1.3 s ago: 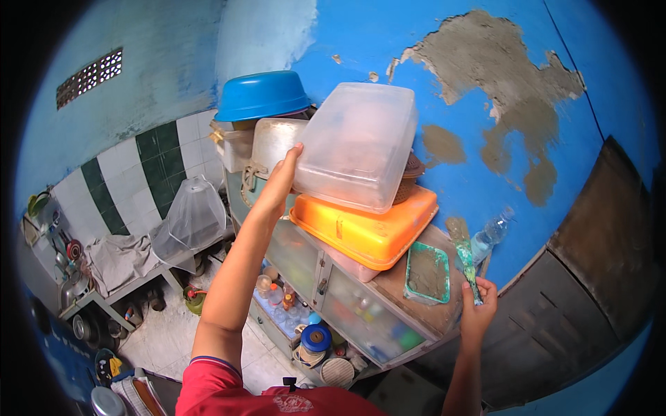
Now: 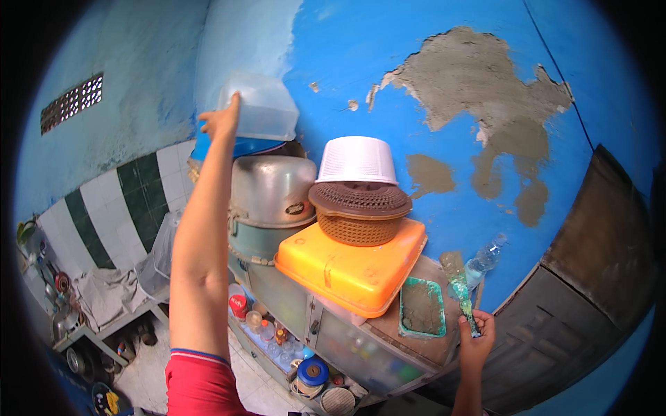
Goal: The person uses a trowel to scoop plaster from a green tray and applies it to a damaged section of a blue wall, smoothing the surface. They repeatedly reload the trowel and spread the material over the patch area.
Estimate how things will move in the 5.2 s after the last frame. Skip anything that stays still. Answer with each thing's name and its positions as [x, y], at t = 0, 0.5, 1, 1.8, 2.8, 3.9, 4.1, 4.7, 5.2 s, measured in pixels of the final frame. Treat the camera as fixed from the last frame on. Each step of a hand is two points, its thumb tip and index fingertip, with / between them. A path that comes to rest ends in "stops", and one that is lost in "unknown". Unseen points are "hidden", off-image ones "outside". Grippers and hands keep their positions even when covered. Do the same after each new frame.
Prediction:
clear plastic container: [258, 108] [265, 117] [257, 98] [261, 120] [276, 123] [278, 125] [284, 121] stops
white plastic colander: [357, 161] [357, 161] [357, 161] [357, 161] [357, 161] [357, 161] [357, 161] [362, 159] [359, 145]
left hand: [241, 94]/[199, 120] [224, 92]/[189, 115] [207, 69]/[186, 91] [220, 78]/[190, 97] [269, 100]/[213, 99] [279, 118]/[228, 103] [292, 119]/[263, 99] [347, 178]/[350, 172] [335, 134]/[333, 130]

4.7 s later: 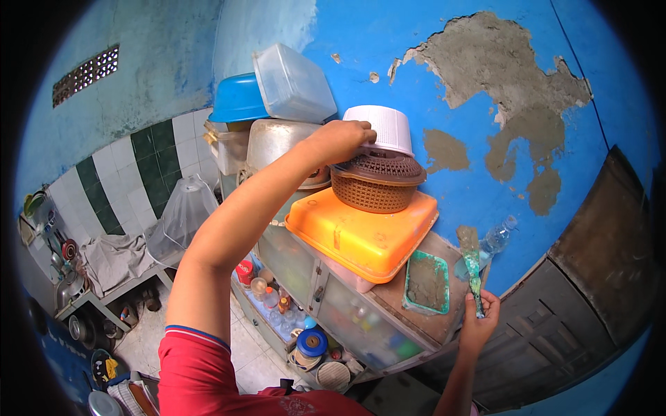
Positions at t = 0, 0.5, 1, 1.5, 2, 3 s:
white plastic colander: [381, 129] [379, 116] [364, 45] [342, 108] [342, 110] [352, 118]
left hand: [365, 146]/[368, 140] [356, 102]/[354, 98] [327, 66]/[334, 62] [299, 94]/[315, 92] [309, 105]/[309, 95] [400, 324]/[396, 319]

